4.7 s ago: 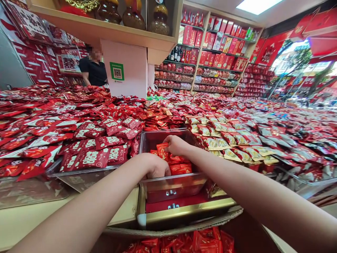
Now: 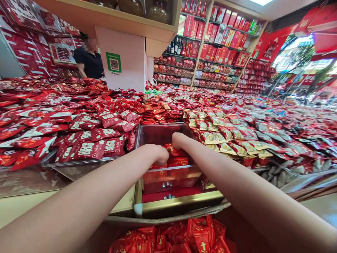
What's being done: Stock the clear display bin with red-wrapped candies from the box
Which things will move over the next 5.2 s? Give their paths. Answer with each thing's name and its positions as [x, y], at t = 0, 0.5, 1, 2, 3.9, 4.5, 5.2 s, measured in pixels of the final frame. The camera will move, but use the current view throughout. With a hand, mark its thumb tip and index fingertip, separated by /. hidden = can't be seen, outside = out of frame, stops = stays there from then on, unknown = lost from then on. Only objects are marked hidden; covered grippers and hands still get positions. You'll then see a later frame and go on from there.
small bunch of red-wrapped candies: hidden hidden hidden outside [139, 200] [139, 204] [129, 161]

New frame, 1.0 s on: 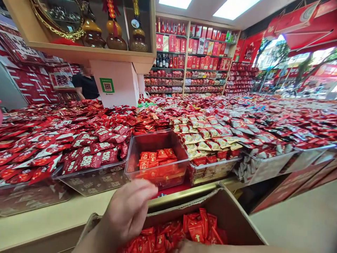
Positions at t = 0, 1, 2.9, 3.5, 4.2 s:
small bunch of red-wrapped candies: hidden [165, 236] [130, 196] [130, 199] [119, 166]
left hand: [142, 194]/[156, 188] [172, 231]/[173, 202] [130, 195]/[126, 184] [132, 197]/[130, 187] [118, 166]/[113, 157]
right hand: outside [167, 211]/[170, 225] unknown

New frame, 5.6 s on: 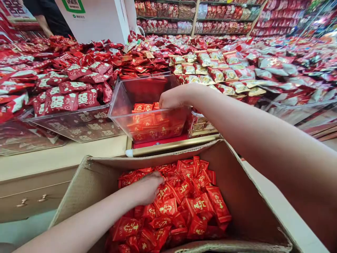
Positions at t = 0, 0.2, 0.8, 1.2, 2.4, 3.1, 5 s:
red candy packet with gold lettering: hidden hidden [152, 161] [139, 154] [147, 105] hidden hidden
left hand: [159, 192]/[167, 187] [152, 197]/[156, 194] [154, 152]/[154, 153] [140, 153]/[142, 142] [148, 85]/[148, 88] [156, 114]/[154, 115] unknown
right hand: [159, 110]/[168, 114] [159, 113]/[167, 114] [161, 112]/[160, 116] [159, 114]/[159, 117] [156, 112]/[156, 118] [157, 113]/[155, 117] [159, 109]/[157, 112]

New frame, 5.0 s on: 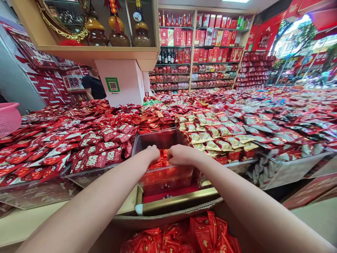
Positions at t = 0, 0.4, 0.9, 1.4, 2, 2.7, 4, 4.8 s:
clear plastic display bin: [164, 163] [164, 163] [164, 163] [164, 163] [164, 163] hidden [154, 150] [157, 158]

